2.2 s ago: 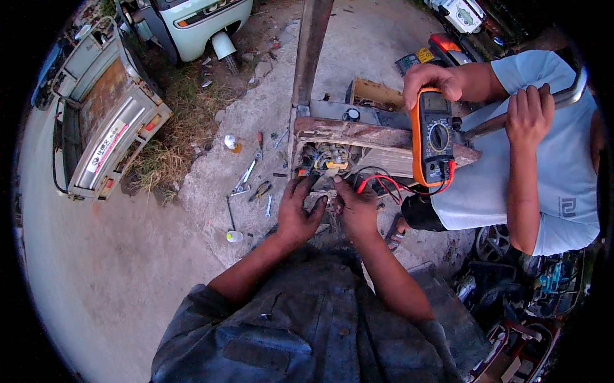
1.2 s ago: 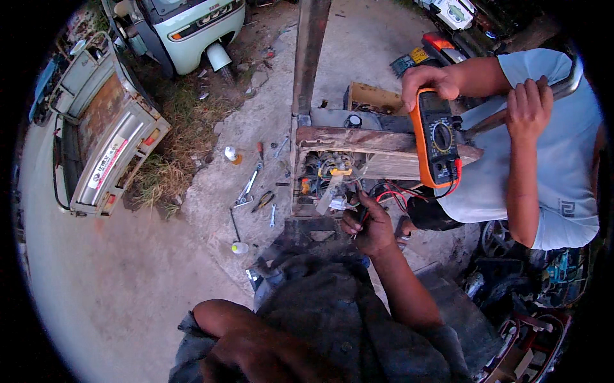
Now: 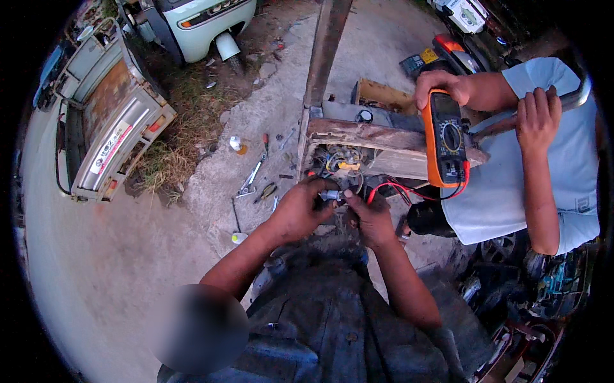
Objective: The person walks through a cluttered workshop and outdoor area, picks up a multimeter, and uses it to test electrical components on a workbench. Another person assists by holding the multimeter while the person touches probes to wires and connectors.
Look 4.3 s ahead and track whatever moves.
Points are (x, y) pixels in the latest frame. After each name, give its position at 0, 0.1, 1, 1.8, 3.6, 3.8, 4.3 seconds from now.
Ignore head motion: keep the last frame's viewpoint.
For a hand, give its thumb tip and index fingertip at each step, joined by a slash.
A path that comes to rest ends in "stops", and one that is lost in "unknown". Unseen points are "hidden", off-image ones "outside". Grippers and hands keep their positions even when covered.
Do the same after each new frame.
red multimeter probe: (370, 198) (368, 198) (365, 192) (353, 193) (354, 234) (358, 233) (354, 229)
right hand: (348, 195)/(348, 197) (344, 194)/(345, 196) (339, 193)/(339, 194) (333, 191)/(330, 200) (344, 187)/(341, 200) (342, 190)/(340, 202) (346, 186)/(342, 201)

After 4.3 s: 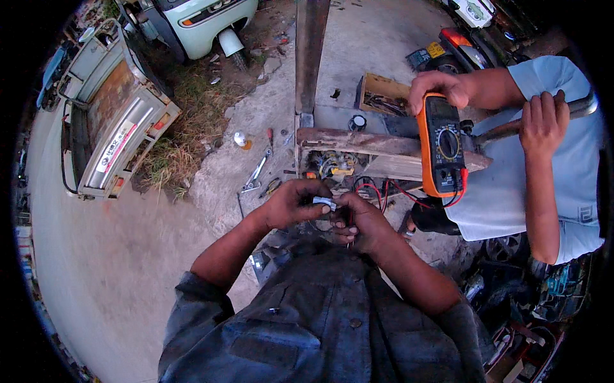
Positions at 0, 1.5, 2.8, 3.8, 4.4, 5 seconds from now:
white plastic wire connector: (323, 201) (291, 191) (302, 187) (303, 189) (310, 191) (323, 195)
red multimeter probe: (350, 235) (345, 246) (345, 213) (339, 209) (350, 207) (349, 213)
black multimeter probe: hidden (352, 252) (348, 220) (346, 218) (355, 214) (337, 224)
left hand: (323, 206)/(326, 197) (276, 191)/(297, 188) (289, 179)/(306, 186) (290, 183)/(313, 186) (313, 195)/(318, 186) (333, 207)/(334, 197)
right hand: (343, 191)/(339, 206) (370, 219)/(345, 226) (337, 217)/(340, 204) (333, 214)/(333, 202) (344, 209)/(342, 204) (348, 208)/(335, 205)

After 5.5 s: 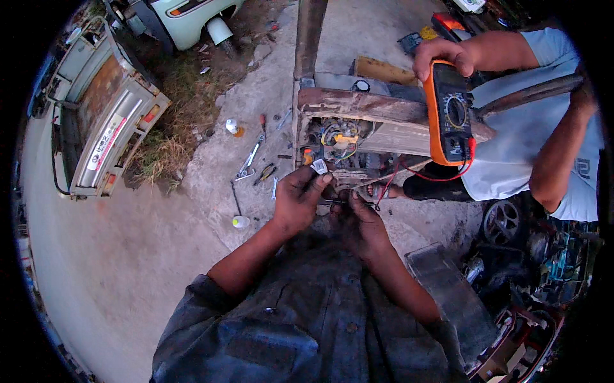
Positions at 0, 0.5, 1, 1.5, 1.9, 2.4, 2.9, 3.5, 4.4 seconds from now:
white plastic wire connector: (319, 167) (307, 167) (307, 167) (307, 167) (307, 167) (307, 167) (295, 148) (309, 148) (313, 150)
red multimeter probe: (364, 188) (377, 190) (387, 191) (385, 207) (348, 213) (331, 205) (358, 181) (351, 170) (344, 168)
black multimeter probe: (345, 202) (369, 231) (406, 272) (394, 238) (384, 213) (357, 212) (369, 189) (373, 186) (374, 199)
left hand: (327, 180)/(327, 175) (319, 193)/(313, 184) (384, 196)/(382, 184) (409, 220)/(400, 215) (344, 222)/(341, 197) (319, 217)/(319, 202) (302, 156)/(292, 149) (296, 143)/(316, 148) (301, 149)/(319, 152)
right hand: (355, 194)/(343, 192) (356, 232)/(351, 226) (388, 269)/(387, 255) (365, 228)/(375, 210) (397, 200)/(376, 201) (331, 212)/(330, 202) (364, 184)/(362, 178) (351, 178)/(355, 167) (342, 178)/(345, 163)

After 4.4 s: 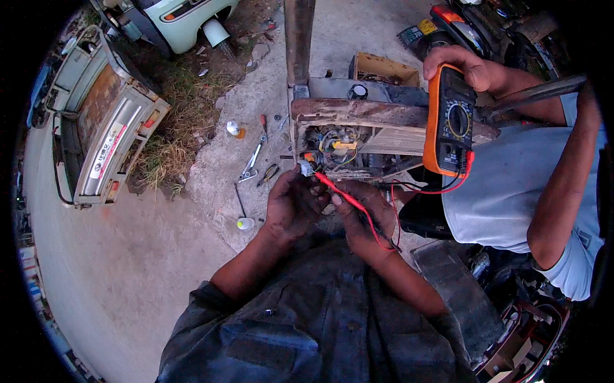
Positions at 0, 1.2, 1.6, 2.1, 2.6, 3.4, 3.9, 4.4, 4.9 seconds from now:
white plastic wire connector: (306, 169) (307, 169) (312, 167) (311, 168) (308, 171) (322, 190) (323, 191) (318, 191) (319, 188)
black multimeter probe: (368, 222) (368, 216) (365, 205) (364, 208) (360, 204) (369, 210) (352, 213) (350, 210) (350, 205)
left hand: (294, 167)/(313, 169) (298, 170)/(315, 166) (308, 169)/(319, 165) (313, 170)/(323, 170) (315, 177)/(319, 172) (323, 199)/(325, 177) (321, 201)/(325, 177) (315, 198)/(321, 176) (316, 196)/(323, 173)
right hand: (336, 200)/(339, 185) (341, 204)/(342, 189) (354, 194)/(349, 185) (350, 196)/(341, 186) (347, 197)/(336, 188) (358, 217)/(360, 202) (340, 213)/(342, 196) (333, 212)/(336, 198) (334, 208)/(338, 192)

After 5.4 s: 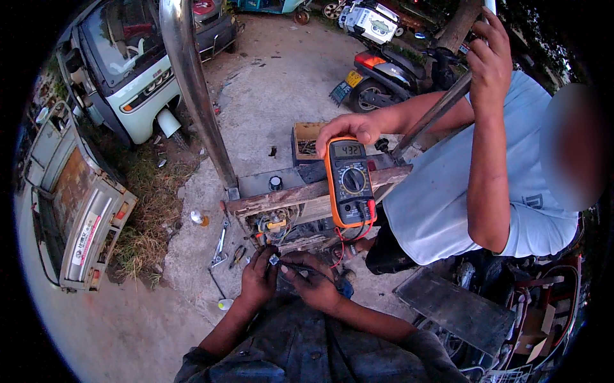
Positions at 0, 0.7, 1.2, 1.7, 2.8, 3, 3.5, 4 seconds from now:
white plastic wire connector: (274, 259) (274, 259) (275, 257) (277, 259) (273, 259) (272, 258) (276, 259) (260, 251)
black multimeter probe: (299, 267) (299, 266) (303, 265) (301, 266) (300, 264) (298, 263) (302, 263) (314, 263)
left hand: (274, 267)/(274, 248) (273, 267)/(273, 248) (277, 267)/(274, 248) (277, 267)/(275, 250) (273, 266)/(272, 246) (272, 265)/(272, 246) (275, 266)/(274, 248) (265, 256)/(272, 250)
right hand: (287, 271)/(286, 261) (286, 271)/(285, 260) (291, 269)/(288, 260) (291, 269)/(288, 258) (287, 268)/(285, 258) (286, 267)/(284, 258) (289, 267)/(287, 257) (299, 266)/(298, 255)

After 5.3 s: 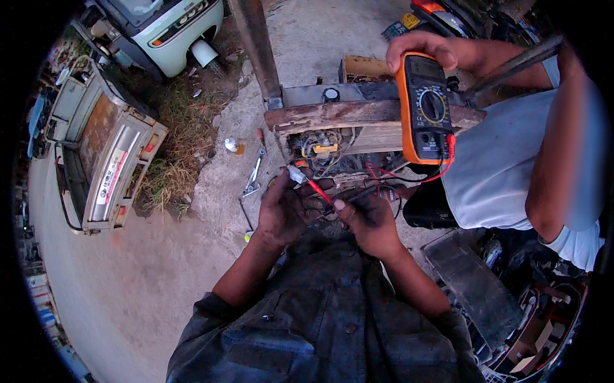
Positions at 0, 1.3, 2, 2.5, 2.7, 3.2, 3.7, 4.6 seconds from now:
white plastic wire connector: (296, 174) (319, 193) (320, 191) (317, 193) (315, 193) (318, 191) (293, 183) (275, 178)
red multimeter probe: (320, 191) hidden hidden hidden hidden hidden hidden (301, 191)
black multimeter probe: (355, 197) (353, 203) (352, 199) (351, 201) (349, 200) (369, 197) (355, 197) (394, 213)
left hand: (279, 170)/(310, 173) (319, 202)/(320, 179) (318, 201)/(319, 179) (317, 201)/(320, 179) (318, 201)/(320, 179) (319, 199)/(317, 179) (297, 190)/(304, 183) (278, 181)/(290, 175)
right hand: (338, 205)/(337, 211) (335, 204)/(337, 195) (337, 202)/(339, 191) (337, 202)/(338, 192) (335, 202)/(337, 192) (351, 199)/(351, 190) (360, 198)/(361, 194) (380, 216)/(379, 209)

